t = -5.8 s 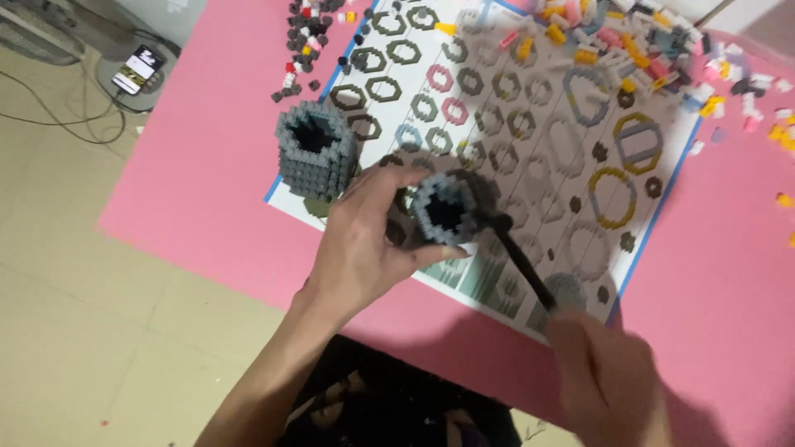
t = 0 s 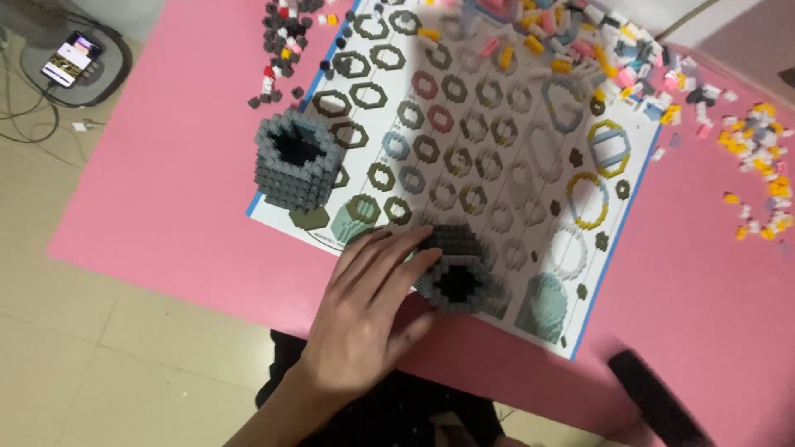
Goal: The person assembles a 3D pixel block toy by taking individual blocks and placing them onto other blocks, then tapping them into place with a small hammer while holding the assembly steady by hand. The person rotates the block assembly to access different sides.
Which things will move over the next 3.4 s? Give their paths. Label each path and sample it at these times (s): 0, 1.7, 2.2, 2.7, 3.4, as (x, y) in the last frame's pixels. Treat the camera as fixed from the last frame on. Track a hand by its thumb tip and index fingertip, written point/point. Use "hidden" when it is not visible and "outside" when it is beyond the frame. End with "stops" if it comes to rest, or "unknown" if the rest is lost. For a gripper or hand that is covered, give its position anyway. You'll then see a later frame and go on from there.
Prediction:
gray block assembly with blue stripe: (455, 271) (449, 279) (452, 276) (453, 291) (445, 423)
small black hammer: hidden hidden hidden (607, 293) (550, 257)
left hand: (433, 313)/(433, 261) (433, 314)/(433, 261) (433, 319)/(434, 260) (467, 346)/(465, 264) outside/(424, 371)

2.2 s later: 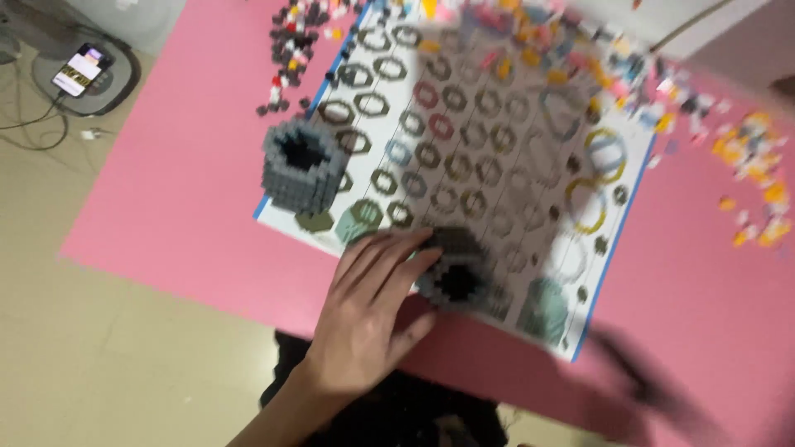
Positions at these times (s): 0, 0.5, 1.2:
gray block assembly with blue stripe: (453, 269) (453, 282) (445, 393)
small black hammer: hidden (607, 291) (550, 256)
left hand: (435, 310)/(435, 255) (467, 334)/(465, 256) (357, 437)/(425, 345)

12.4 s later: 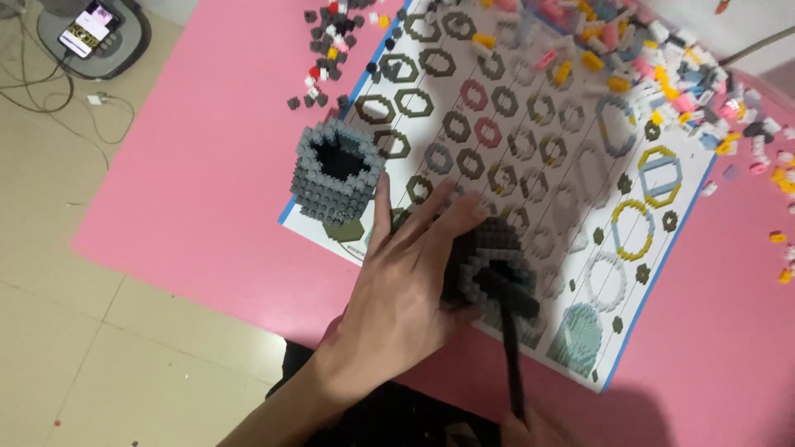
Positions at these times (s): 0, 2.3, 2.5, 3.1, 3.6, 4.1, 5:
gray block assembly with blue stripe: (492, 264) (496, 265) (496, 284) (497, 335) (471, 378) (487, 399) outside
small black hammer: hidden hidden (612, 322) (657, 361) stops
left hand: (476, 309)/(477, 216) (476, 305)/(495, 219) (523, 356)/(501, 248) (527, 390)/(505, 287) outside/(473, 318) outside/(467, 312) outside/(406, 378)

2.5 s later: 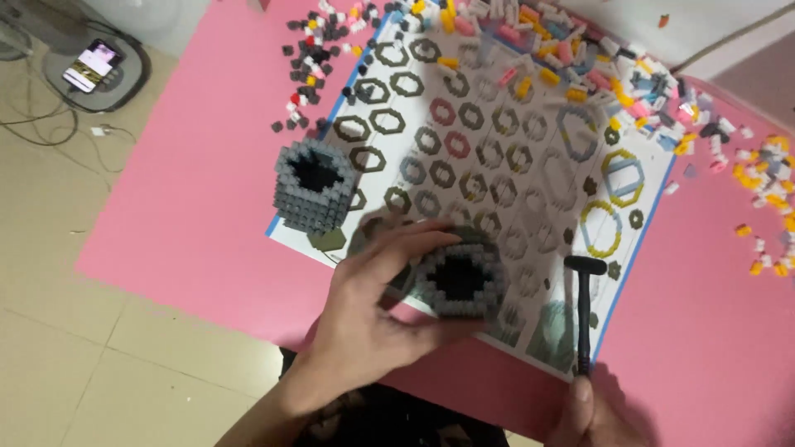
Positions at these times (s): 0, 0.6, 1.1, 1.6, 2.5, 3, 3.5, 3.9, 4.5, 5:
gray block assembly with blue stripe: (457, 276) (453, 317) (432, 357) (451, 377) (382, 424) outside (390, 426) (413, 359) (414, 402) (411, 431)
left hand: (485, 339)/(459, 243) (479, 363)/(460, 276) (453, 424)/(434, 305) (411, 424)/(438, 305) outside/(365, 351) outside/(367, 389) outside/(384, 328) (407, 428)/(404, 293) outside/(424, 331) outside/(420, 403)
right hand: (583, 382)/(578, 400) (503, 361)/(563, 301) (434, 402)/(460, 321) (446, 422)/(475, 339) outside/(438, 387) outside/(443, 416) outside/(439, 382) (393, 385)/(440, 320) (446, 446)/(452, 358) outside/(428, 374)

